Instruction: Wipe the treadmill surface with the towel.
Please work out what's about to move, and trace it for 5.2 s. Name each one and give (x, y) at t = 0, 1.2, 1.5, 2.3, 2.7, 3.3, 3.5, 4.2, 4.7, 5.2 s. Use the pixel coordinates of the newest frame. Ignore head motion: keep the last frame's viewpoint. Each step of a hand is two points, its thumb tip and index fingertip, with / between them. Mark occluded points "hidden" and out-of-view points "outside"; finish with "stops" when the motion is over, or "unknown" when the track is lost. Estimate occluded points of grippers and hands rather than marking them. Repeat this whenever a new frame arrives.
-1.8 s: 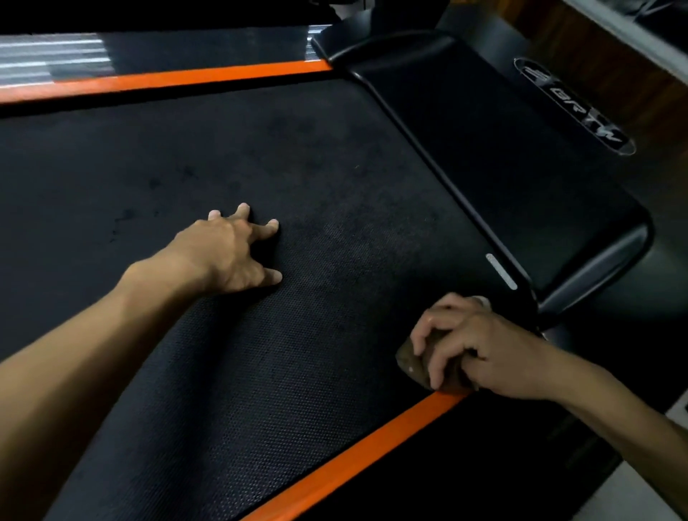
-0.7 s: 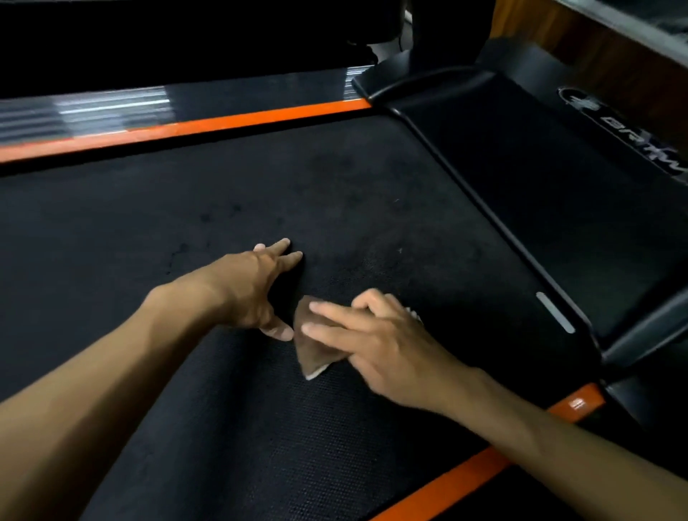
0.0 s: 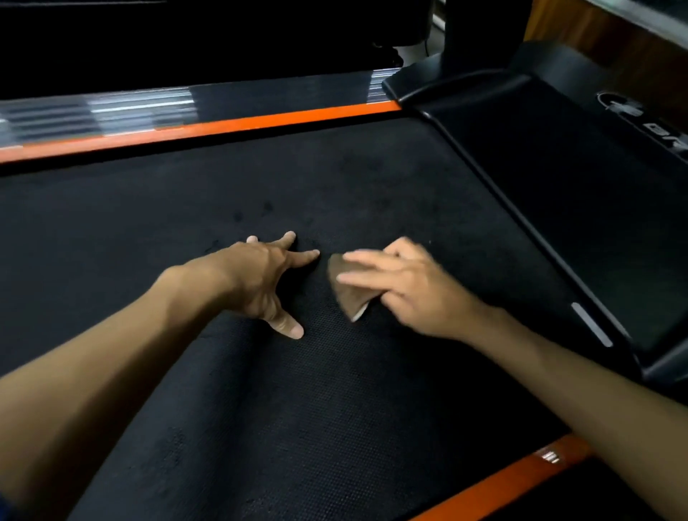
brown towel with white trim: (359, 290) (318, 288) (386, 180) (325, 191) (382, 165) (418, 164) (347, 205) (271, 233) (278, 152) (303, 145)
left hand: (301, 336)/(319, 246) (258, 332)/(275, 234) (258, 332)/(270, 233) (260, 332)/(270, 233) (260, 332)/(270, 233) (260, 332)/(270, 232) (261, 334)/(270, 234) (257, 333)/(247, 225) stops
right hand: (391, 293)/(345, 274) (350, 292)/(300, 278) (381, 193)/(371, 165) (332, 221)/(309, 193) (385, 180)/(376, 156) (414, 176)/(404, 153) (361, 233)/(335, 208) (299, 242)/(259, 228) (286, 172)/(262, 151) (312, 162)/(295, 137)

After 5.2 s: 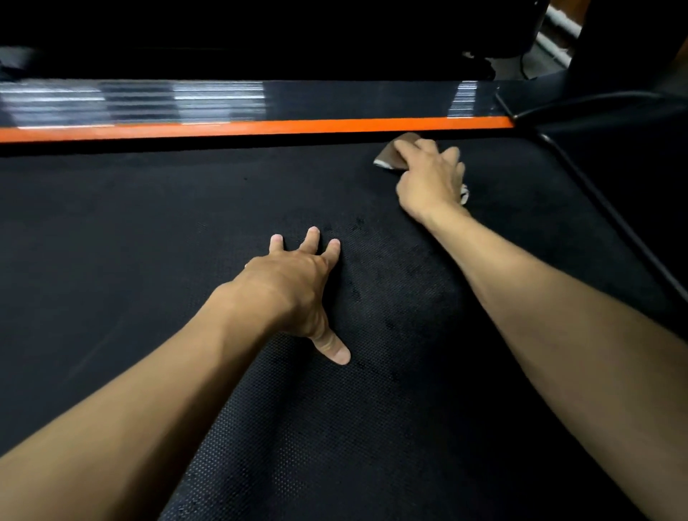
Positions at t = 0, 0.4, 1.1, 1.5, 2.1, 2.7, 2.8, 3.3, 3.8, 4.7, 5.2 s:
brown towel with white trim: (403, 156) (431, 188) (358, 175) (433, 145) (485, 162) (419, 165) (363, 169) (424, 156) (445, 197) (346, 380) (338, 428)
left hand: (342, 366)/(338, 238) (342, 366)/(340, 239) (342, 365)/(338, 239) (342, 365)/(338, 239) (342, 365)/(339, 238) (344, 362)/(306, 234) (344, 362)/(305, 233) (345, 361)/(307, 234) (345, 363)/(306, 234) (310, 377)/(308, 240) (313, 380)/(309, 239)
right hand: (411, 175)/(395, 146) (434, 157)/(437, 151) (347, 194)/(346, 169) (416, 160)/(422, 149) (465, 177)/(473, 163) (401, 178)/(408, 161) (355, 183)/(357, 166) (410, 172)/(411, 152) (442, 211)/(440, 184) (345, 419)/(328, 368) (337, 476)/(319, 424)

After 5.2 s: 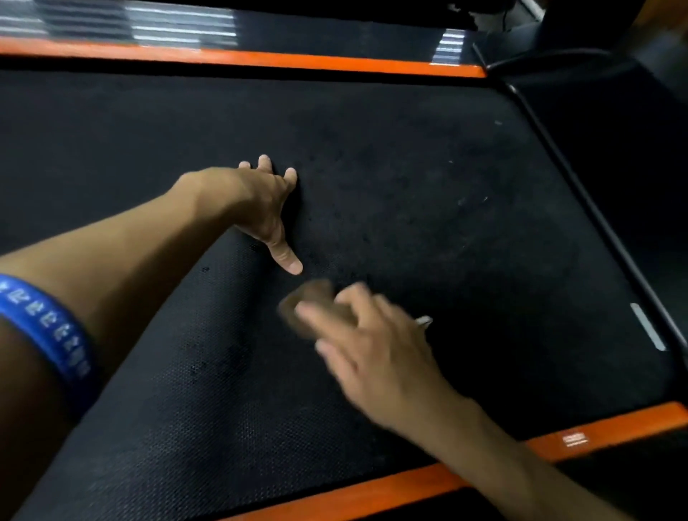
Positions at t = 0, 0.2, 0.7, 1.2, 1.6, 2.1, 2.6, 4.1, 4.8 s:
brown towel with white trim: (320, 309) (361, 311) (315, 390) (273, 336) (356, 194) (384, 157) (396, 142) (282, 88) (267, 122)
left hand: (300, 276)/(294, 167) (299, 279)/(295, 171) (306, 278)/(297, 169) (274, 263)/(287, 169) (270, 264)/(283, 167) (269, 265)/(276, 166) (268, 266)/(265, 165) (271, 264)/(255, 158) (272, 263)/(254, 157)
right hand: (320, 344)/(305, 305) (375, 341)/(353, 302) (343, 392)/(308, 366) (287, 369)/(256, 341) (348, 212)/(349, 185) (365, 177)/(371, 157) (392, 153)/(398, 135) (272, 105)/(266, 90) (269, 140)/(259, 115)

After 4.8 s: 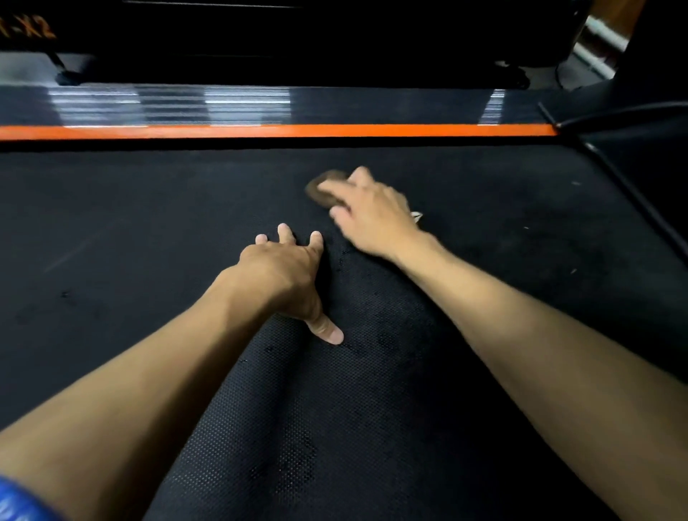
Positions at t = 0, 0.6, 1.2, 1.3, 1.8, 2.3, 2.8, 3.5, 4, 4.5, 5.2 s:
brown towel with white trim: (333, 191) (326, 253) (307, 301) (303, 325) (299, 319) (307, 309) (377, 271) (310, 412) (335, 409) (370, 330) (357, 311)
left hand: (336, 341)/(320, 227) (322, 347)/(294, 265) (294, 355)/(288, 261) (290, 363)/(287, 257) (290, 366)/(282, 256) stops
right hand: (334, 209)/(325, 184) (333, 272)/(319, 246) (306, 330)/(288, 301) (311, 349)/(288, 320) (289, 343)/(270, 316) (308, 344)/(298, 312) (377, 294)/(376, 263) (321, 468)/(297, 425) (347, 445)/(318, 411) (360, 374)/(344, 335) (360, 340)/(347, 306)

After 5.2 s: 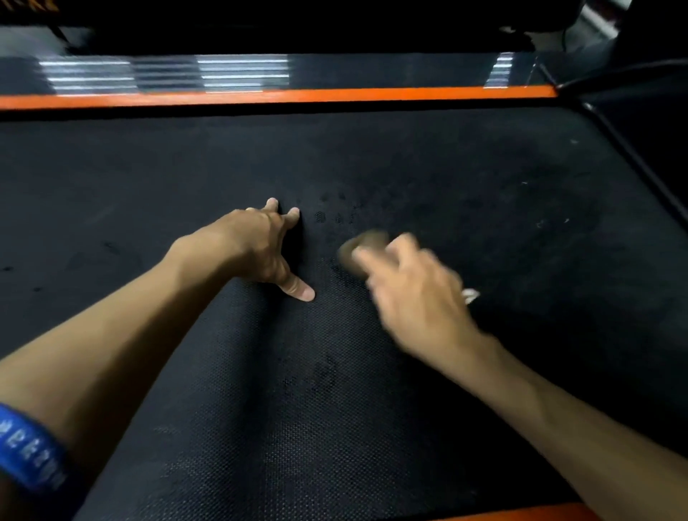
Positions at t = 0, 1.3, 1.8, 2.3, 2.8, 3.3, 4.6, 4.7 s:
brown towel with white trim: (369, 252) (318, 279) (336, 210) (380, 153) (378, 128) (315, 125) (337, 189) (348, 180)
left hand: (310, 299)/(298, 206) (287, 286)/(284, 205) (289, 288)/(272, 211) (288, 287)/(272, 209) (287, 287)/(271, 212) (285, 289)/(272, 216) (228, 299)/(241, 215) (226, 298)/(240, 215)
right hand: (372, 277)/(360, 248) (333, 308)/(312, 282) (337, 230)/(330, 208) (365, 176)/(363, 158) (377, 140)/(378, 127) (335, 130)/(325, 116) (345, 203)/(328, 182) (344, 204)/(333, 180)

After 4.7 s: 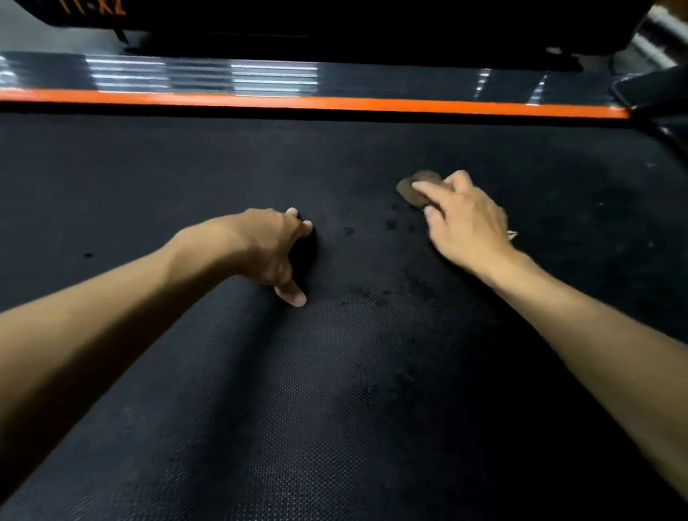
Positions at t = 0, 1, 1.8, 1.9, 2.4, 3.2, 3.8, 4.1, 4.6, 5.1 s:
brown towel with white trim: (424, 190) (299, 394) (381, 199) (339, 218) (358, 191) (273, 186) (309, 156) (339, 162) (290, 288) (307, 349)
left hand: (302, 302)/(313, 218) (301, 288)/(307, 228) (254, 241)/(273, 211) (255, 241)/(275, 212) (253, 238)/(274, 211) (252, 236)/(271, 212) (261, 237)/(272, 213) (258, 227)/(274, 214) (259, 222)/(267, 215) (271, 278)/(283, 256)
right hand: (418, 214)/(406, 189) (342, 393)/(298, 366) (374, 219)/(367, 193) (342, 238)/(332, 210) (349, 217)/(342, 193) (293, 185)/(275, 166) (333, 158)/(318, 138) (344, 182)/(331, 159) (307, 320)/(276, 255) (338, 335)/(329, 303)

